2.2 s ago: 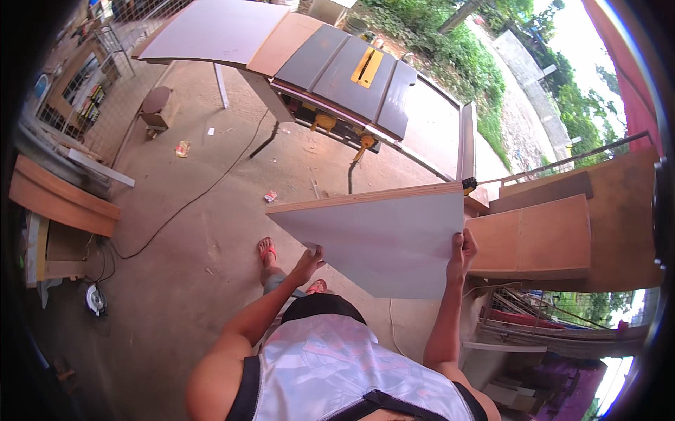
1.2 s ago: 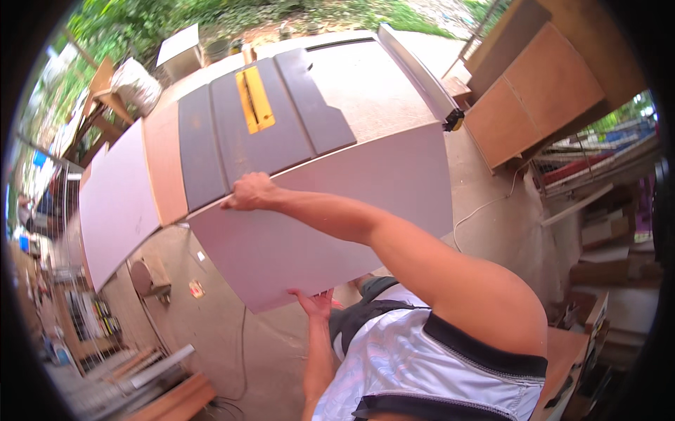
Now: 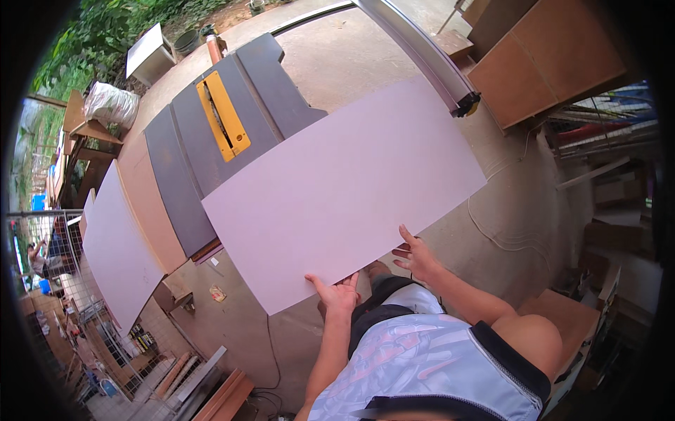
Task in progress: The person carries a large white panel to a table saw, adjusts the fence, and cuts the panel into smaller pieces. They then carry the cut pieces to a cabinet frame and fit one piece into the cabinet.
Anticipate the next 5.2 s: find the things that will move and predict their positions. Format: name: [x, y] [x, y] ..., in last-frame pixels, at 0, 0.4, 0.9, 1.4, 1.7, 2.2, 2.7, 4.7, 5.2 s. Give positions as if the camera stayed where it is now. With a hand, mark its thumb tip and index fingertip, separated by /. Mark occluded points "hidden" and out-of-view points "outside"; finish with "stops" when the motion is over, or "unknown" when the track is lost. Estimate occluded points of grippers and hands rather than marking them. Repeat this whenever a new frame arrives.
large white panel: [348, 189] [341, 197] [348, 203] [355, 187] [355, 186] [345, 194] [339, 190] [342, 161] [337, 155]
left hand: [305, 272]/[330, 259] [301, 279]/[305, 271] [203, 239]/[208, 230] [212, 239]/[216, 227] [237, 219]/[243, 207] [224, 220]/[229, 208] [255, 265]/[270, 257] [259, 245]/[256, 251] [254, 233]/[248, 241]
right hand: [400, 231]/[397, 239] [406, 218]/[399, 222] [417, 215]/[410, 219] [419, 210]/[413, 215] [420, 211]/[413, 214] [413, 213]/[407, 218] [408, 213]/[401, 217] [406, 181]/[402, 181] [400, 167]/[394, 171]

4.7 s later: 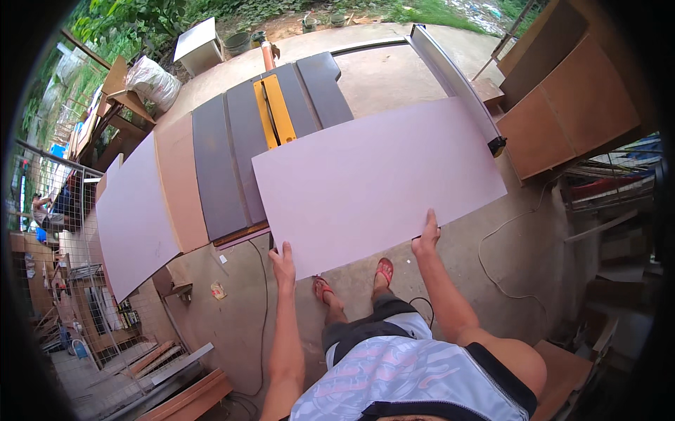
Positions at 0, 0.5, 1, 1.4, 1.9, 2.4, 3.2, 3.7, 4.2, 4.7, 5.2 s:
large white panel: [378, 179] [374, 173] [370, 167] [369, 161] [368, 154] [367, 148] [371, 148] [369, 145] [368, 141] [367, 139] [363, 139]
left hand: [284, 242]/[278, 247] [281, 229]/[273, 236] [281, 221]/[271, 231] [281, 214]/[267, 225] [279, 207]/[266, 221] [278, 198]/[264, 213] [291, 238]/[278, 220] [290, 233]/[276, 214] [287, 229]/[274, 210] [288, 224]/[273, 205] [288, 221]/[272, 203]
right hand: [431, 207]/[426, 208] [428, 194]/[421, 197] [427, 187]/[418, 189] [424, 181]/[416, 184] [421, 176]/[414, 179] [419, 168]/[413, 174] [418, 168]/[415, 178] [416, 163]/[417, 176] [415, 159]/[418, 177] [412, 156]/[419, 177] [408, 170]/[441, 164]

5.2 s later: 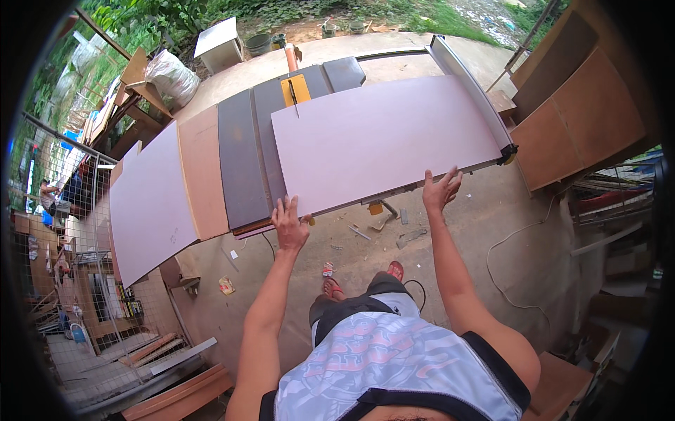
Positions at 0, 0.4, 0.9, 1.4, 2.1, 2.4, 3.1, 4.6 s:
large white panel: [385, 139] [387, 141] [385, 138] [386, 138] [379, 129] [377, 127] [377, 121] [375, 115]
left hand: [308, 215]/[293, 196] [308, 217]/[293, 201] [307, 214]/[295, 200] [302, 212]/[295, 196] [300, 201]/[292, 187] [298, 198]/[291, 184] [295, 191]/[290, 177] [292, 186]/[289, 170]
right hand: [426, 171]/[458, 167] [418, 183]/[410, 170] [419, 179]/[411, 167] [424, 173]/[409, 164] [416, 165]/[405, 154] [415, 162]/[403, 152] unknown

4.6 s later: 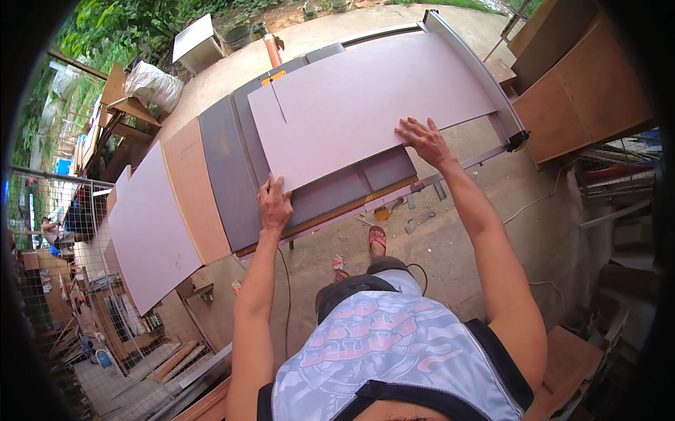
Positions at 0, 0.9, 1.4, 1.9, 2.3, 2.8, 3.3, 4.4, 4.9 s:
large white panel: [369, 103] [368, 99] [367, 98] [365, 94] [364, 91] [363, 88] [362, 85] [358, 80] [357, 79]

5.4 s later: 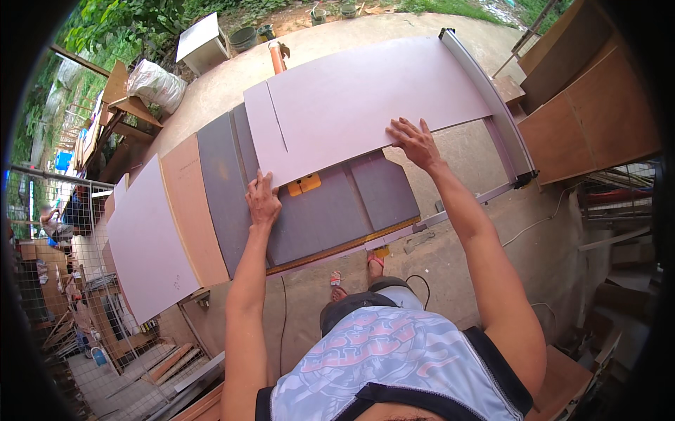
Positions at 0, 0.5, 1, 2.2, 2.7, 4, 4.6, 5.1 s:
large white panel: [364, 102] [364, 99] [363, 96] hidden [361, 90] [361, 86] [361, 83] [362, 78]

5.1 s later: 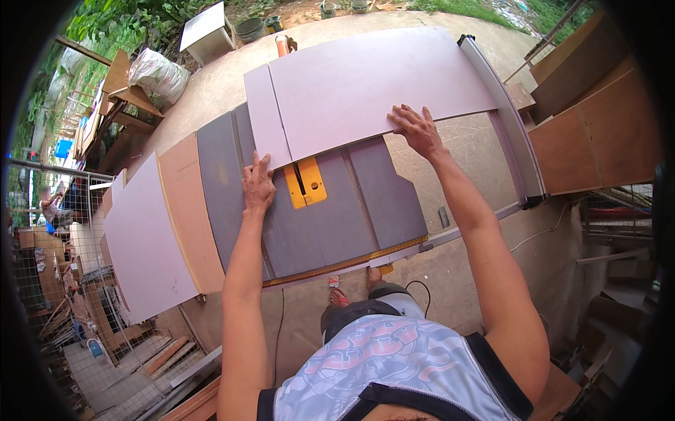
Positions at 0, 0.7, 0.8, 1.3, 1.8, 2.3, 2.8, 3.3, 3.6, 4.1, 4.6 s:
large white panel: [378, 86] [371, 77] [366, 74] [355, 68] [354, 60] [355, 59] [356, 59] [356, 56] stops
narrow white panel strip: [267, 116] [267, 118] [271, 116] [273, 114] [271, 114] [264, 114] [223, 168] [218, 177] stops
left hand: [268, 172]/[267, 155] [271, 173]/[268, 157] [274, 173]/[271, 156] [276, 168]/[271, 152] [270, 169]/[266, 154] [277, 165]/[253, 156] [234, 224]/[212, 217] [267, 296]/[271, 296] [293, 262]/[294, 256] [295, 293]/[300, 292] [296, 327]/[306, 324]
right hand: [397, 129]/[389, 115] [396, 123]/[388, 109] [397, 119]/[388, 104] [397, 100]/[386, 89] [389, 86]/[378, 76] unknown

